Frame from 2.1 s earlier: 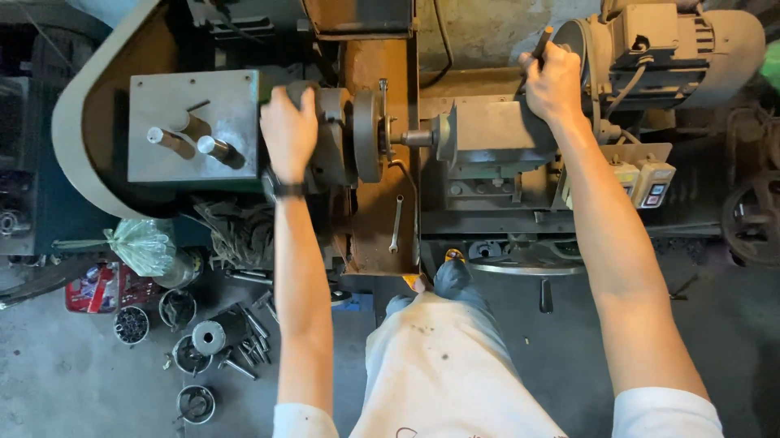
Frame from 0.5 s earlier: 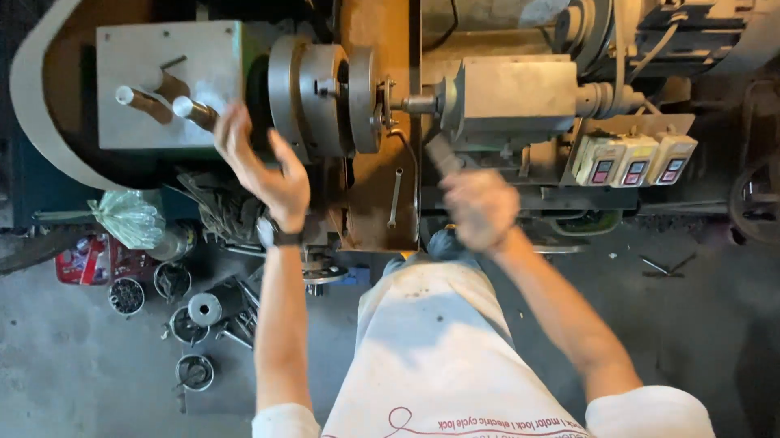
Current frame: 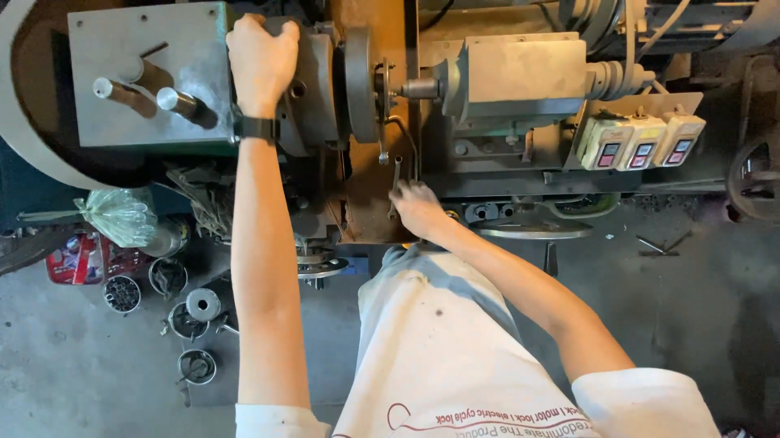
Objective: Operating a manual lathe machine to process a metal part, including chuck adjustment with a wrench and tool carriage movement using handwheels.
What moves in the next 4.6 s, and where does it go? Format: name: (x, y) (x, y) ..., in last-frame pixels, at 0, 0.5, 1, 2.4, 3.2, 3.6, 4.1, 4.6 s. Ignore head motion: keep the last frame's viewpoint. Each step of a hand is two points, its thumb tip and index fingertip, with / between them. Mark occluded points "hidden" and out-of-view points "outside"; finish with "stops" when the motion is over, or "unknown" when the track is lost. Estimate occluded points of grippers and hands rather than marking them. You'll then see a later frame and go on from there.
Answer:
round metal lathe chuck: (317, 88) (318, 89) (318, 89) (316, 84) (316, 83) (324, 79) (352, 67) (352, 67)
short dark metal pipe: (397, 183) (394, 168) (396, 180) hidden (412, 163) (525, 114) (559, 50) (556, 49)
small steel wrench: (384, 131) (384, 131) (384, 131) (395, 131) (400, 180) (412, 184) (430, 190) (430, 190)
left hand: (289, 25)/(264, 13) (287, 25)/(259, 19) (286, 26)/(263, 20) (284, 51)/(256, 34) (281, 46)/(262, 35) (281, 36)/outside unknown
right hand: (404, 203)/(396, 195) (386, 168)/(400, 148) (396, 176)/(397, 175) (396, 116)/(396, 99) (395, 160)/(401, 155) (511, 95)/(517, 82) (555, 35)/(561, 26) (554, 29)/(555, 25)

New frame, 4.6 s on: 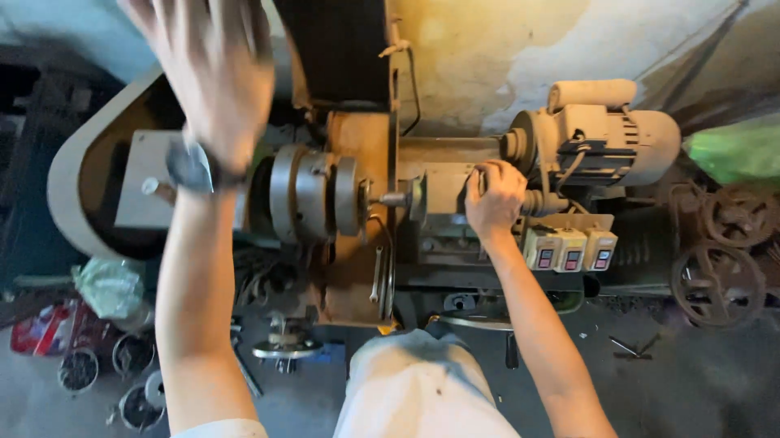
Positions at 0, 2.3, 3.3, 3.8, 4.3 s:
curved grey-green chuck guard: (329, 43) (329, 230) stops
left hand: outside (290, 373)/(291, 382) (278, 337)/(256, 353) (274, 339)/(269, 342) (240, 347)/(259, 347)

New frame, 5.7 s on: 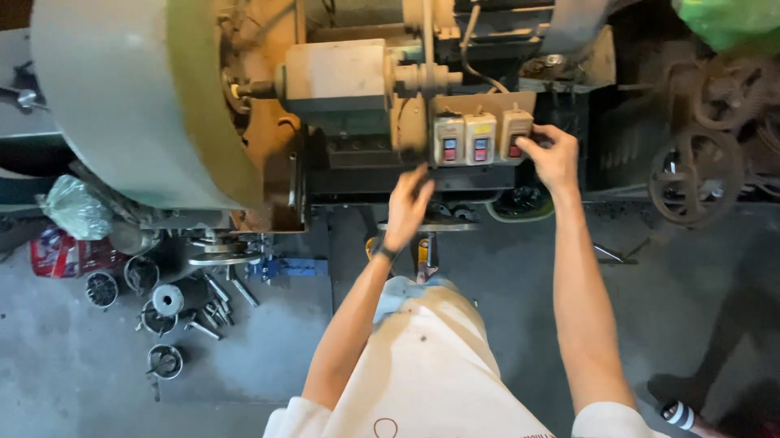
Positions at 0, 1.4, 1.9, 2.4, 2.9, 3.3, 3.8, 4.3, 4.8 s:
tool carriage with spindle and motor: (336, 78) (352, 79) stops
left hand: (431, 183)/(426, 167) (203, 253)/(195, 266) (213, 259)/(198, 266) stops
right hand: (516, 142)/(529, 129) (429, 237)/(464, 219) (433, 237)/(455, 223) stops

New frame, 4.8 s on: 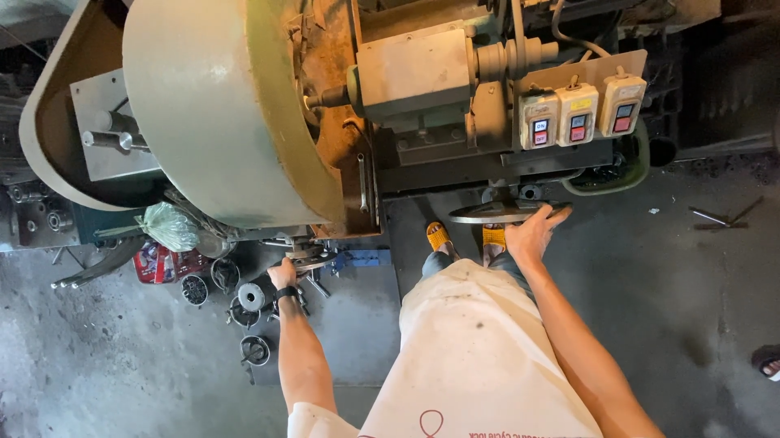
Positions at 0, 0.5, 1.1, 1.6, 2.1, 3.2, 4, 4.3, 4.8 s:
tool carriage with spindle and motor: (414, 72) (423, 67) (412, 69) (421, 69) (421, 69) (426, 60) (416, 68) (421, 62) (411, 69)
left hand: (288, 261)/(279, 268) (300, 262)/(271, 269) (309, 268)/(273, 267) stops
right hand: (513, 227)/(540, 210) (547, 218)/(564, 208) (455, 237)/(463, 240) (534, 235)/(535, 237) (503, 240)/(507, 244) (536, 238)/(540, 239) (539, 238)/(539, 239) (557, 228)/(560, 233) (448, 242)/(453, 247)

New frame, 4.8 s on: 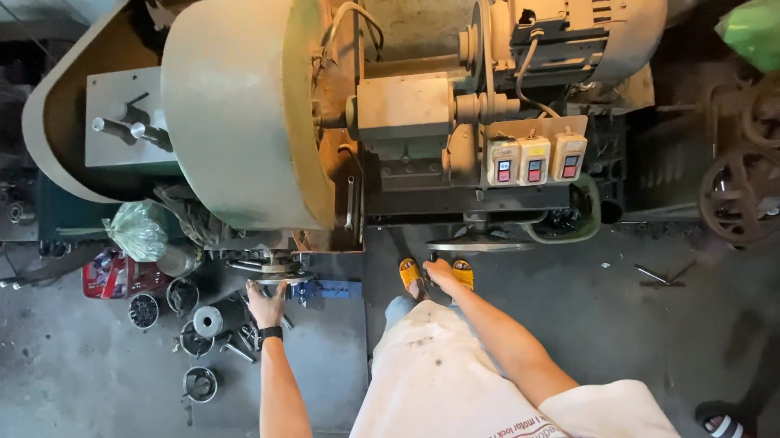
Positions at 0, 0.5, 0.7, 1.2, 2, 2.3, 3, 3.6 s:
tool carriage with spindle and motor: (403, 107) (416, 102) (420, 102) (415, 103) (419, 103) (412, 106) (417, 102) (408, 106)
right hand: (423, 265)/(427, 271) (517, 264)/(519, 268) (518, 262)/(523, 267) (426, 266)/(429, 271) (489, 266)/(493, 269) (426, 266)/(432, 272) (519, 261)/(523, 267) (428, 264)/(428, 275)

